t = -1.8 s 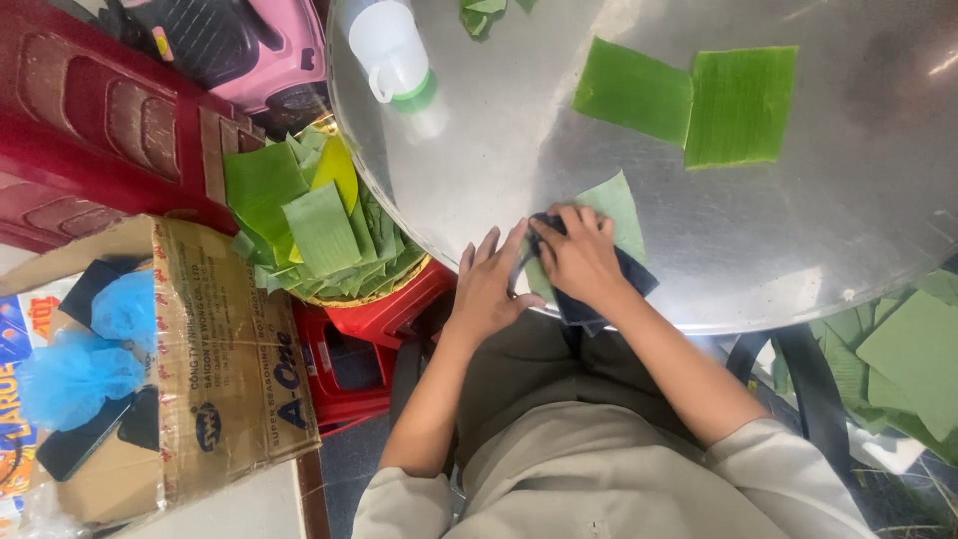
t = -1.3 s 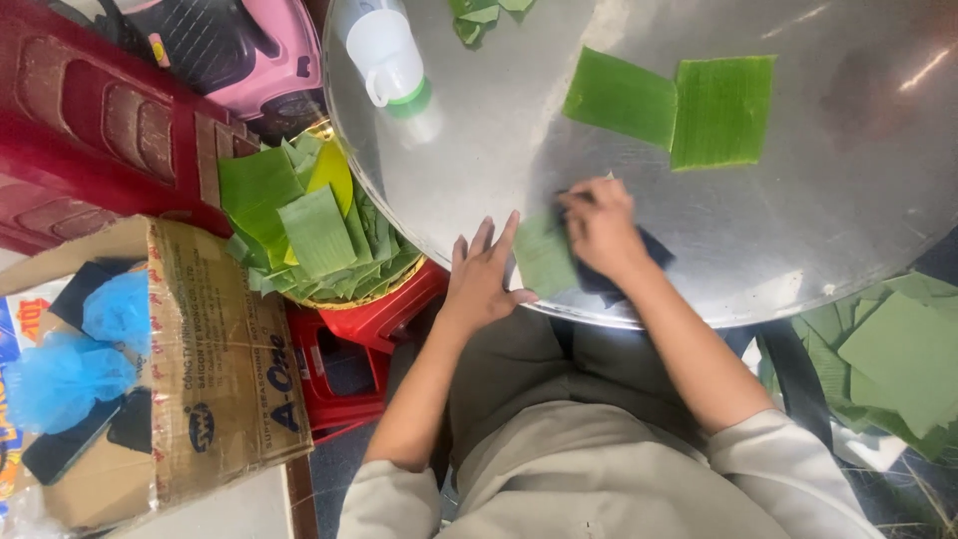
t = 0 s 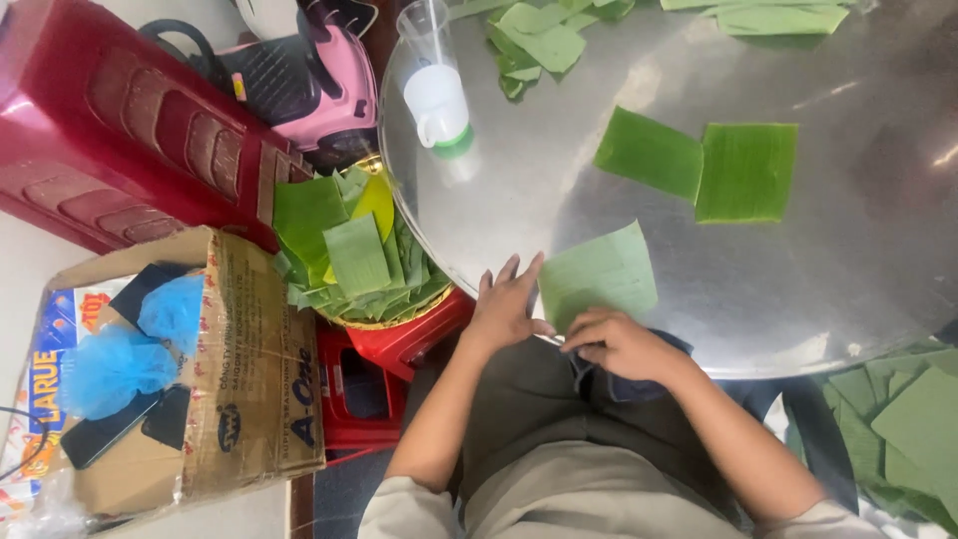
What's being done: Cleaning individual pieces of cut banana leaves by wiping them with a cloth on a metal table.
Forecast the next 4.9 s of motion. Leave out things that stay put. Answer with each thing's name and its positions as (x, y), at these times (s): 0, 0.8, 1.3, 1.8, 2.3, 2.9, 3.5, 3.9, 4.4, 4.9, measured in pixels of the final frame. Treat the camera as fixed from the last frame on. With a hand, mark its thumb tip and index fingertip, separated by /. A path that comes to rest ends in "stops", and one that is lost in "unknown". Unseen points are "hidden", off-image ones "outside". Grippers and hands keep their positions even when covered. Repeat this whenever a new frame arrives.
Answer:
dark blue cloth: (629, 368) (607, 307) (635, 296) (613, 309) (634, 349) (641, 322) (608, 325) (604, 350) (578, 345) (626, 354)
left hand: (554, 336)/(540, 255) (567, 346)/(542, 276) (564, 347)/(539, 275) (562, 351)/(537, 276) (565, 349)/(539, 277) (566, 348)/(538, 275) (567, 348)/(538, 277) (564, 349)/(538, 275) (559, 345)/(535, 276) (570, 358)/(539, 277)
right hand: (576, 345)/(557, 349) (585, 273)/(591, 247) (605, 265)/(612, 236) (566, 282)/(560, 263) (593, 333)/(578, 303) (631, 342)/(624, 313) (596, 317)/(583, 291) (576, 309)/(559, 284) (551, 304)/(542, 279) (616, 340)/(597, 325)

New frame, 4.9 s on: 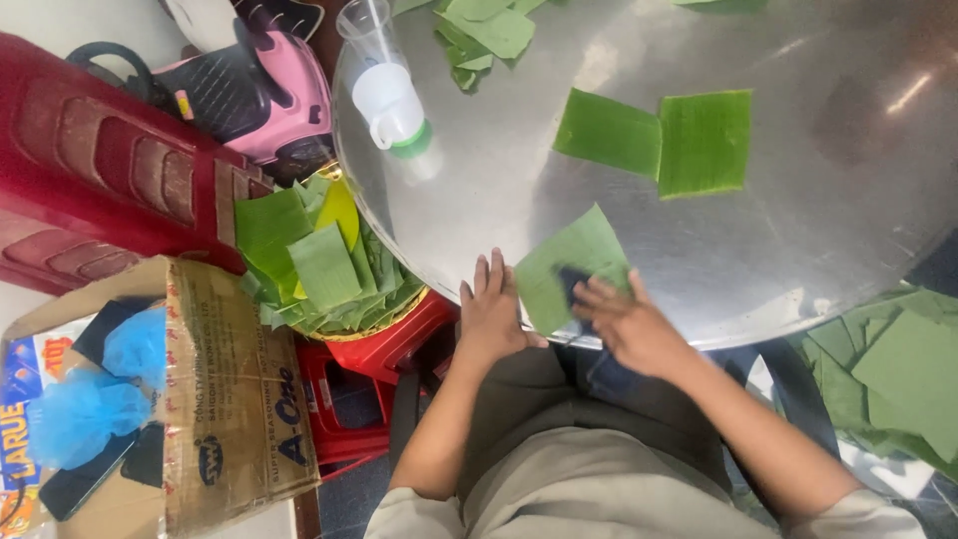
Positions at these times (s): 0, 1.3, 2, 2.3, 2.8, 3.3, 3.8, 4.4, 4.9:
dark blue cloth: (603, 338) (608, 292) (672, 319) (666, 325) (666, 321) (674, 324) (673, 328) (570, 278) (592, 266)
square banana leaf piece: (572, 268) (560, 277) (575, 270) (419, 222) (318, 255) stops
rectangular banana leaf piece: (608, 132) (608, 132) (608, 132) (608, 132) (608, 132) (609, 135) (572, 238) (575, 240) (548, 252)
left hand: (548, 348)/(509, 269) (544, 351)/(508, 269) (505, 277)/(519, 274) (347, 257)/(362, 252) (301, 259)/(290, 265) (626, 191)/(618, 165) (560, 283)/(554, 272) (517, 287)/(497, 241) (527, 283)/(498, 247)
right hand: (592, 325)/(572, 313) (585, 240)/(573, 217) (688, 303)/(675, 282) (689, 303)/(677, 284) (684, 302)/(673, 282) (690, 300)/(680, 281) (702, 303)/(695, 285) (507, 263)/(498, 243) (549, 233)/(558, 210)

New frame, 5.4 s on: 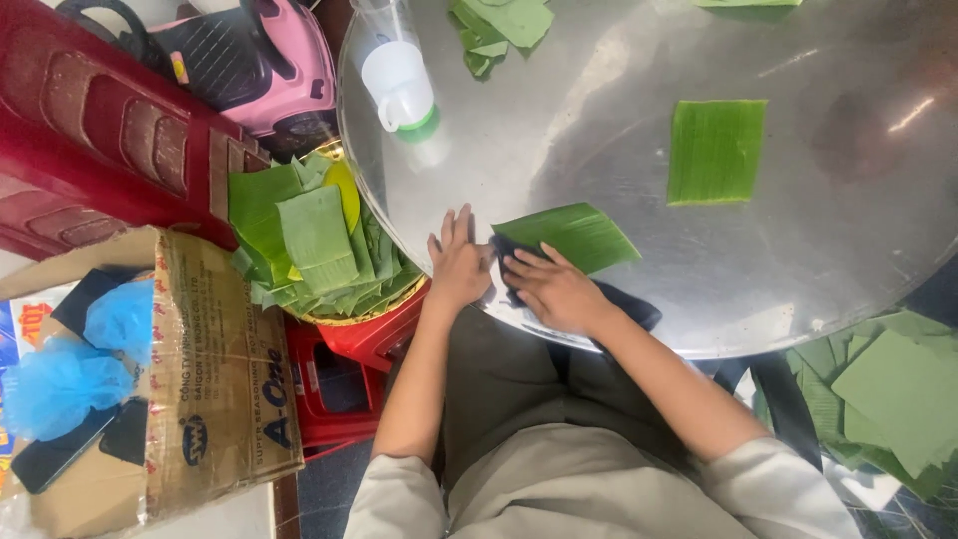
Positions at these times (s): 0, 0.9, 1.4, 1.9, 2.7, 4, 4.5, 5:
dark blue cloth: (576, 295) (656, 309) (664, 309) (679, 302) (585, 295) (615, 287) (638, 268) (630, 267)
rectangular banana leaf piece: (569, 241) (560, 241) (557, 240) (570, 249) (576, 253) (568, 260) (560, 266) (553, 269)
left hand: (489, 265)/(501, 258) (592, 264)/(620, 227) (607, 246)/(637, 230) (522, 305)/(537, 277) (515, 310)/(514, 253) stops
right hand: (518, 294)/(504, 278) (672, 280)/(659, 272) (700, 274)/(680, 267) (730, 270)/(713, 261) (526, 287)/(519, 244) (565, 283)/(544, 256) (582, 247)/(579, 208) (576, 254)/(565, 214)

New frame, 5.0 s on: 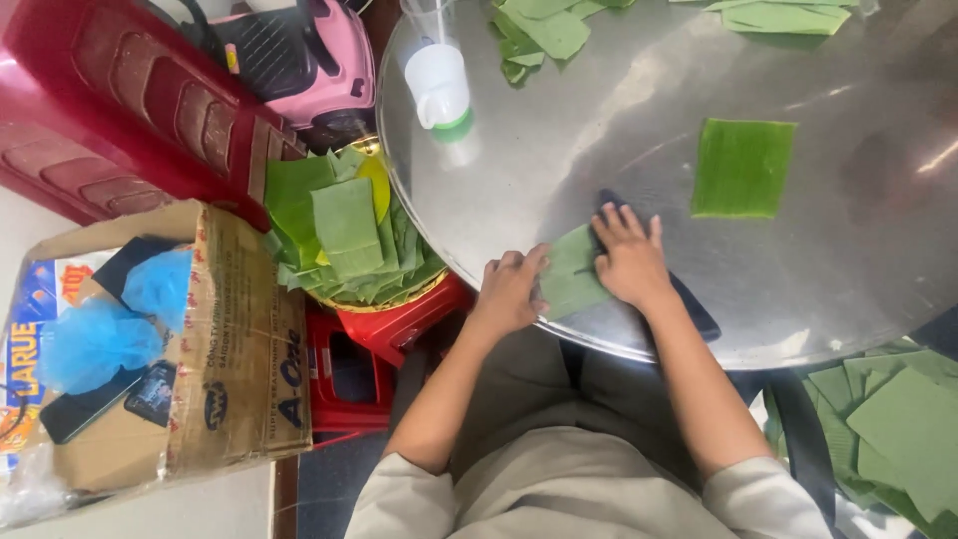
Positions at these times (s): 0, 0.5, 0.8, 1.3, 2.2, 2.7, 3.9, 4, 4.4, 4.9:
dark blue cloth: (656, 275) (654, 295) (653, 273) (655, 307) (624, 326) (620, 327) (590, 322) (595, 327) (592, 340) (616, 318)
rectangular banana leaf piece: (581, 269) (585, 264) (583, 269) (587, 266) (599, 258) (597, 257) (606, 255) (603, 255) (602, 257) (582, 265)
left hand: (545, 311)/(547, 249) (545, 309)/(546, 251) (545, 308)/(546, 249) (544, 309)/(546, 249) (549, 310)/(549, 244) (547, 316)/(544, 245) (559, 316)/(548, 231) (559, 317)/(547, 230) (555, 316)/(547, 231) (556, 310)/(557, 236)
right hand: (603, 259)/(594, 220) (632, 303)/(618, 259) (605, 249)/(601, 208) (620, 302)/(605, 256) (575, 324)/(547, 291) (575, 339)/(550, 301) (547, 279)/(546, 241) (562, 278)/(553, 240) (558, 297)/(541, 263) (614, 273)/(609, 233)

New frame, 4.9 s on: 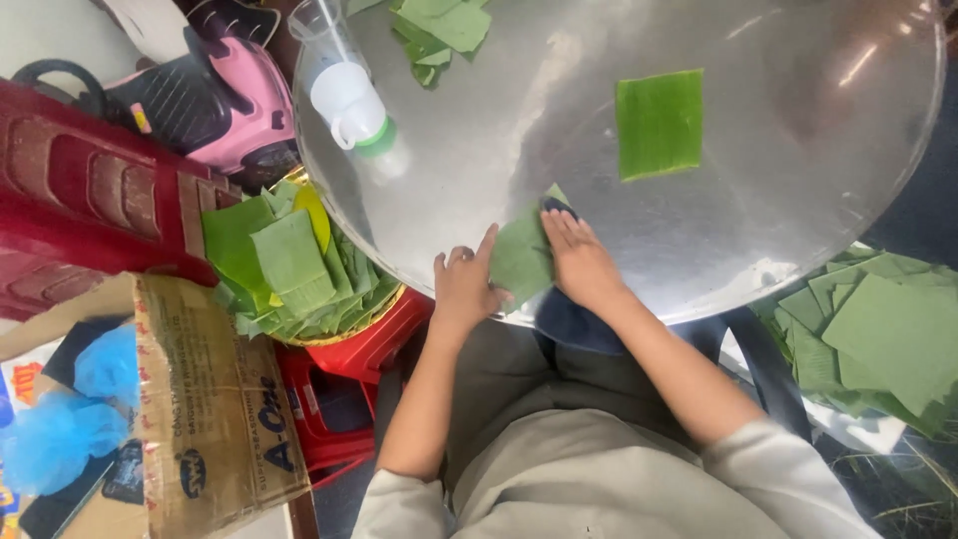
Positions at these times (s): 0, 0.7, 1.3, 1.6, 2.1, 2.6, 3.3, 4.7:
dark blue cloth: (569, 296) (634, 302) (637, 304) (647, 308) (655, 305) (511, 238) (551, 198) (540, 244)
rectangular banana leaf piece: (527, 252) (504, 236) (279, 249) stops
square banana leaf piece: (660, 124) (660, 124) (660, 124) (661, 121) (540, 213) (532, 209) (508, 232) (518, 219)
left hand: (509, 302)/(494, 229) (465, 224)/(465, 223) (448, 235)/(438, 209) (632, 188)/(639, 169) (486, 261)/(480, 251) (464, 264)/(462, 254) (466, 261)/(460, 249) (485, 287)/(447, 222)
right hand: (558, 253)/(543, 215) (649, 262)/(636, 236) (654, 261)/(642, 234) (669, 266)/(656, 238) (697, 265)/(680, 239) (463, 248)/(457, 214) (520, 193)/(516, 172) (478, 265)/(473, 263)

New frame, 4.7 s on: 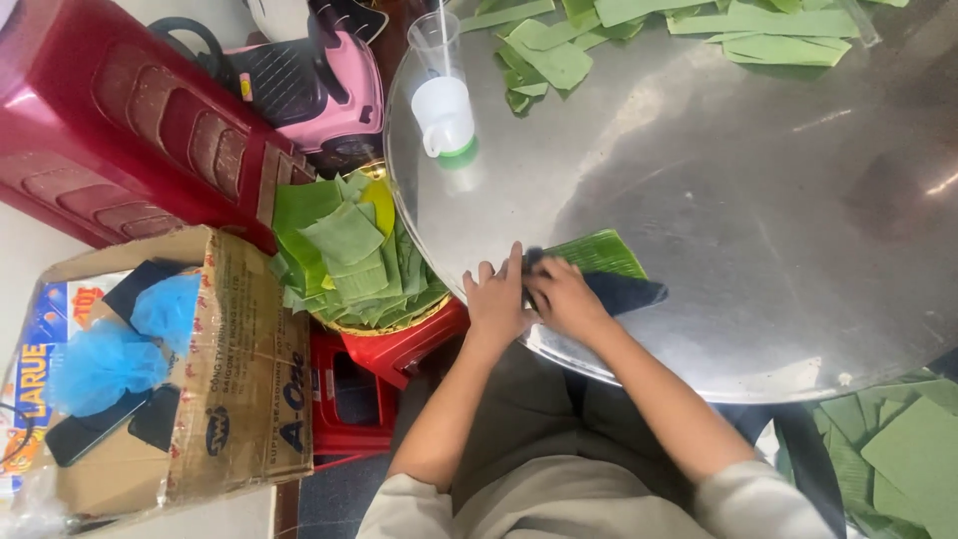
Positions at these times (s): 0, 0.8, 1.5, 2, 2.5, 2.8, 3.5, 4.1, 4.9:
dark blue cloth: (599, 289) (640, 272) (609, 269) (732, 304) (772, 328) (780, 333) (606, 301) (596, 252) (589, 338)
square banana leaf piece: (587, 260) (561, 281) (555, 276) (582, 281) (578, 281) (653, 298) (570, 319) (563, 277) (579, 263)
left hand: (539, 319)/(515, 247) (537, 331)/(514, 261) (530, 316)/(522, 300) (539, 287)/(533, 273) (604, 262)/(612, 261) (594, 283)/(611, 289) (542, 340)/(528, 300) (558, 323)/(524, 267) (558, 347)/(574, 347)
right hand: (532, 295)/(528, 292) (575, 242)/(574, 235) (545, 256)/(543, 249) (663, 296)/(657, 285) (715, 309)/(714, 294) (726, 303)/(729, 292) (600, 282)/(599, 270) (598, 220)/(606, 200) (575, 319)/(579, 318)

